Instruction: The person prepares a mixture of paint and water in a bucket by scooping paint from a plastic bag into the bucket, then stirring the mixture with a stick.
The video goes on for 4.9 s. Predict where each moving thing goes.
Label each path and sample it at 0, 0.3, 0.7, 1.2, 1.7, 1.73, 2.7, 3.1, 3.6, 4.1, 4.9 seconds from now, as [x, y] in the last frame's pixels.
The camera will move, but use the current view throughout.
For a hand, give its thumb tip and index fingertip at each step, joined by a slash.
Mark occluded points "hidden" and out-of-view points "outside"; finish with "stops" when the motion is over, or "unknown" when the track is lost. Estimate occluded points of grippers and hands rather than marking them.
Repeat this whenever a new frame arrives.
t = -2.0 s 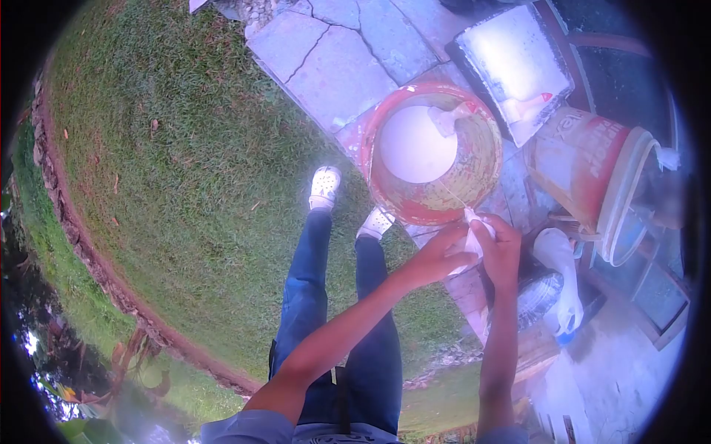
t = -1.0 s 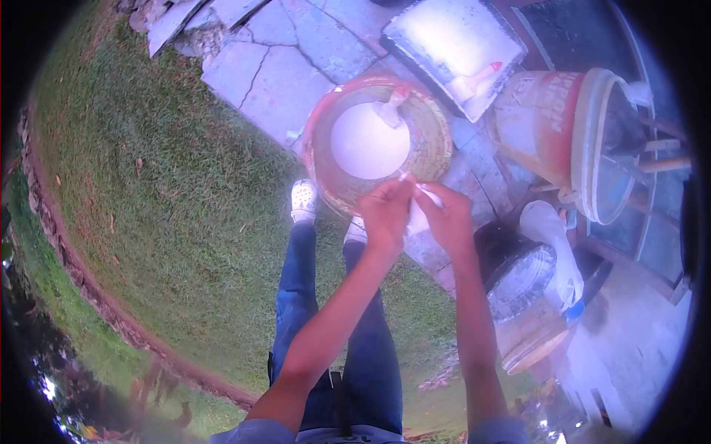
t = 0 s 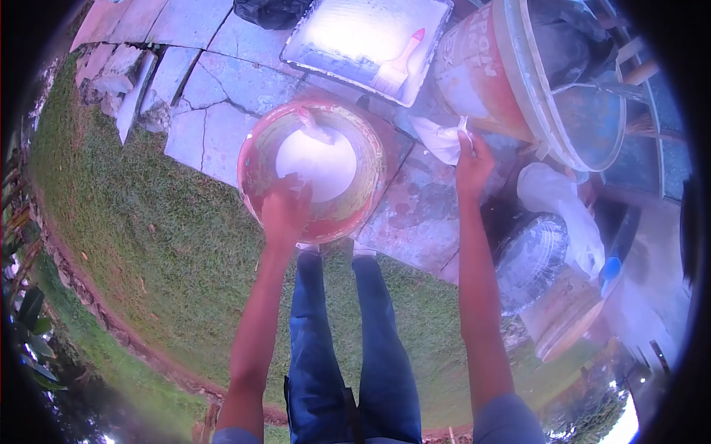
small red paint-stained bucket: [312, 170] [312, 170] [312, 170] [312, 170] [312, 170] [312, 170] [315, 173] [312, 168] [342, 315] [469, 364] [533, 311]
paint-covered stirring brush: [313, 128] [313, 128] [313, 128] [313, 128] [313, 128] [313, 128] [304, 126] [317, 129] [399, 336] [518, 404] [518, 404]
left hand: [309, 184]/[295, 175] [312, 185]/[299, 177] [308, 192]/[297, 183] [309, 197]/[297, 185] [266, 179]/[249, 155] [269, 180]/[253, 155] [271, 208]/[269, 199] [287, 221]/[266, 189] [321, 377]/[303, 335] [462, 394]/[466, 377] [533, 326]/[533, 315]
right hand: [461, 135]/[465, 130] [450, 139]/[454, 134] [445, 143]/[452, 140] [447, 152]/[461, 149] [396, 180]/[414, 160] [390, 176]/[411, 155] [286, 125]/[308, 117] [306, 130]/[320, 128] [400, 345]/[402, 339] [506, 418]/[508, 409] [556, 344]/[554, 339]

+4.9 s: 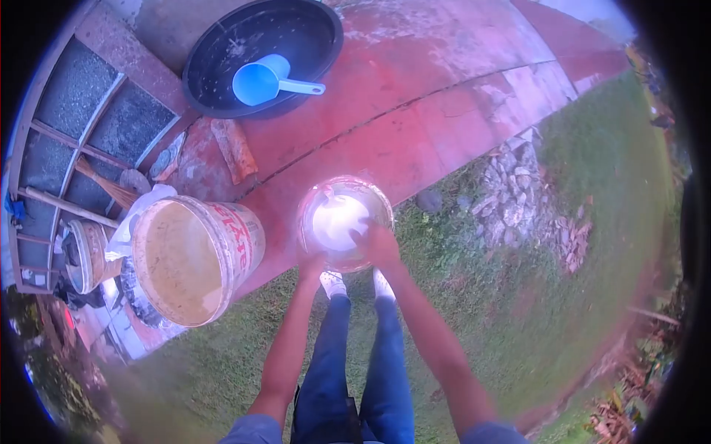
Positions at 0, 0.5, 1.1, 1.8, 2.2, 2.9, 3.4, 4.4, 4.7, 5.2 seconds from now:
small red paint-stained bucket: [345, 223] [338, 221] [333, 220] [332, 220] [333, 220] [333, 220] [333, 220] [338, 209] stops
paint-covered stirring brush: [331, 200] [322, 210] [329, 238] [333, 214] [315, 223] [319, 224] [342, 234] [320, 208] [346, 210] [334, 208]
left hand: [323, 251]/[311, 242] [308, 236]/[284, 226] [304, 251]/[302, 262] [299, 252]/[300, 256] [299, 252]/[299, 255] [300, 252]/[302, 254] [301, 252]/[303, 253] [315, 251]/[316, 249] [307, 272]/[286, 263] [328, 300]/[316, 296]
right hand: [350, 230]/[363, 221] [321, 210]/[329, 203] [336, 228]/[341, 223] [338, 221]/[340, 215] [314, 225]/[314, 215] [318, 225]/[321, 223] [340, 232]/[342, 226] [323, 214]/[326, 205] [345, 217]/[345, 212] [334, 210]/[338, 211]

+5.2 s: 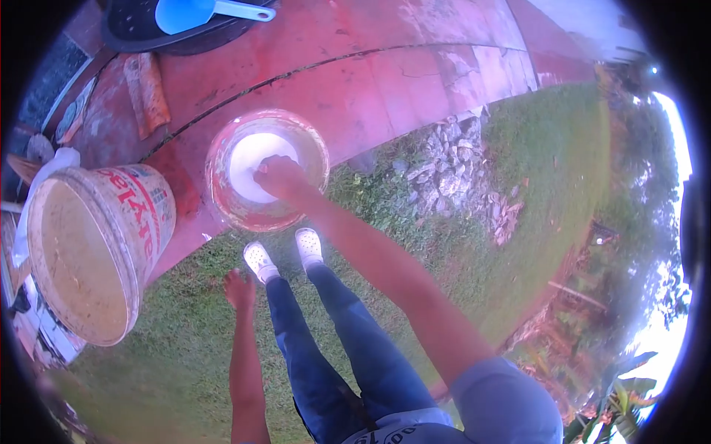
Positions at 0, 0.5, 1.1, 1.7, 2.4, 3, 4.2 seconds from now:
paint-covered stirring brush: [260, 169] hidden hidden [274, 159] stops
blue plastic water dipper: [184, 12] [184, 12] [184, 12] [184, 12] outside outside [450, 165]
left hand: [251, 277]/[236, 272] [236, 251]/[227, 242] [258, 237]/[244, 228] [240, 240]/[219, 233] [232, 244]/[207, 241] [257, 237]/[220, 208] [420, 178]/[417, 179]
right hand: [261, 172]/[266, 174] [264, 188]/[268, 187] [270, 180]/[272, 181] [275, 76]/[309, 42] outside outside [447, 204]/[472, 199]

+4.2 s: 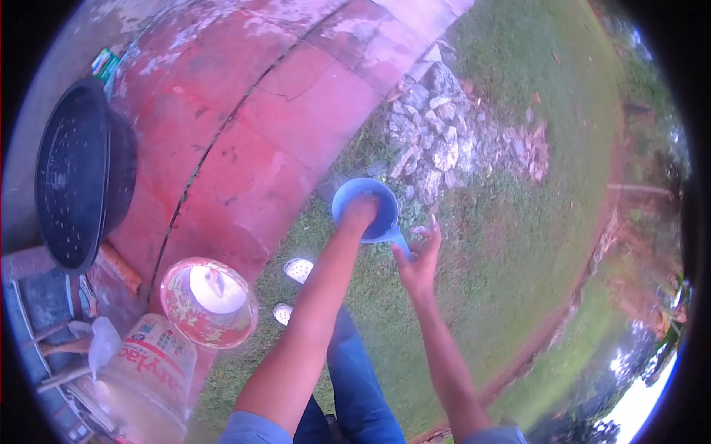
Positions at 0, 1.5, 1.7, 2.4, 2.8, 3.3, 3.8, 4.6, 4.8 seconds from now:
blue plastic water dipper: [366, 209] [297, 148] [294, 150] [284, 148] [286, 150] [285, 150] [308, 148] [473, 157] [483, 145]
left hand: [372, 206]/[371, 205] [294, 189]/[306, 189] [303, 185]/[314, 188] [306, 181]/[316, 190] [307, 183]/[314, 188] [286, 198]/[294, 203] [302, 198]/[307, 205] [402, 160]/[409, 166] [402, 159]/[395, 164]
right hand: [395, 248]/[432, 220] [303, 189]/[343, 173] [321, 177]/[345, 160] [295, 152]/[295, 149] [301, 154]/[301, 152] [304, 153]/[297, 130] [327, 173]/[326, 185] [453, 187]/[464, 189] [464, 184]/[478, 183]

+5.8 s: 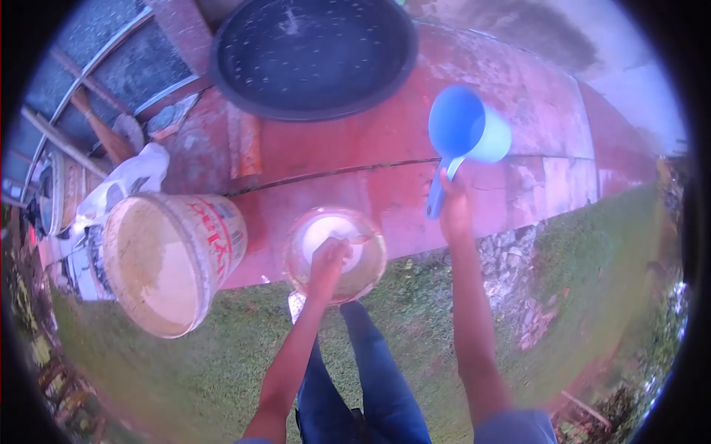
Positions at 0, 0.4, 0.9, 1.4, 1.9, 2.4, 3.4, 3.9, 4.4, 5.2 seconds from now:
small red paint-stained bucket: [336, 255] [336, 255] [334, 254] [356, 249] [454, 371] [524, 425] [595, 385] [666, 263] hidden hidden
paint-covered stirring brush: [352, 240] [352, 240] [352, 240] [349, 238] [433, 351] [517, 406] [593, 370] [660, 243] hidden hidden
blue plastic water dipper: [467, 125] [348, 71] [317, 74] stops
left hand: [346, 243]/[350, 247] [289, 273]/[276, 267] [304, 283]/[297, 279] [327, 275]/[324, 256] [415, 394]/[420, 365] [516, 440]/[524, 422] [601, 393]/[604, 377] [669, 253]/[666, 241] unknown
right hand: [444, 168]/[441, 165] [350, 108]/[360, 98] [352, 251]/[348, 236] [358, 249]/[363, 239] [443, 370]/[445, 354] [522, 419]/[518, 413] [598, 380]/[594, 377] [668, 246]/[665, 236] unknown

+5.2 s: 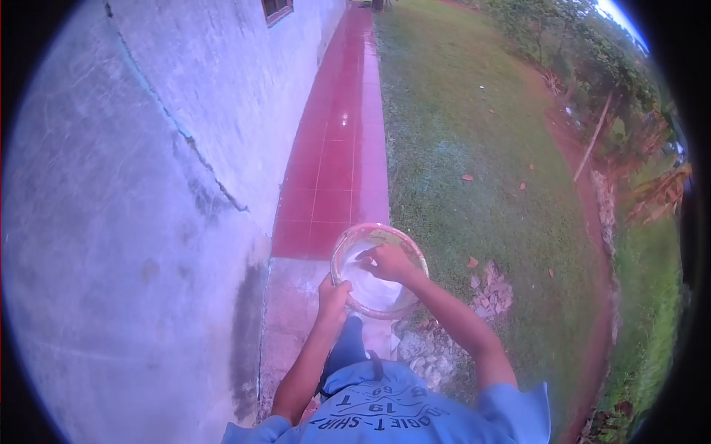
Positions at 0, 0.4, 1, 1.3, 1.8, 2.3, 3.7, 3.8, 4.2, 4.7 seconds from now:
small red paint-stained bucket: [379, 271] [377, 209] [380, 168] [383, 164] [383, 158] [377, 164] [368, 159] [371, 160] [372, 153] [415, 152]
paint-covered stirring brush: [363, 262] [376, 232] [373, 168] [380, 186] [374, 155] hidden [357, 156] [365, 159] [369, 173] [407, 153]
left hand: [350, 286]/[349, 272] [351, 219]/[352, 210] [358, 180]/[354, 171] [362, 175]/[357, 168] [363, 170]/[358, 163] [364, 172]/[357, 169] [348, 172]/[341, 164] [348, 173]/[343, 165] [352, 160]/[349, 153] [399, 157]/[397, 152]
right hand: [363, 266]/[359, 260] [377, 222]/[378, 222] [378, 169]/[377, 170] [379, 177]/[380, 179] [377, 156]/[375, 157] [377, 176]/[373, 176] [360, 157]/[356, 156] [368, 158]/[365, 158] [372, 167]/[368, 167] [410, 155]/[407, 154]

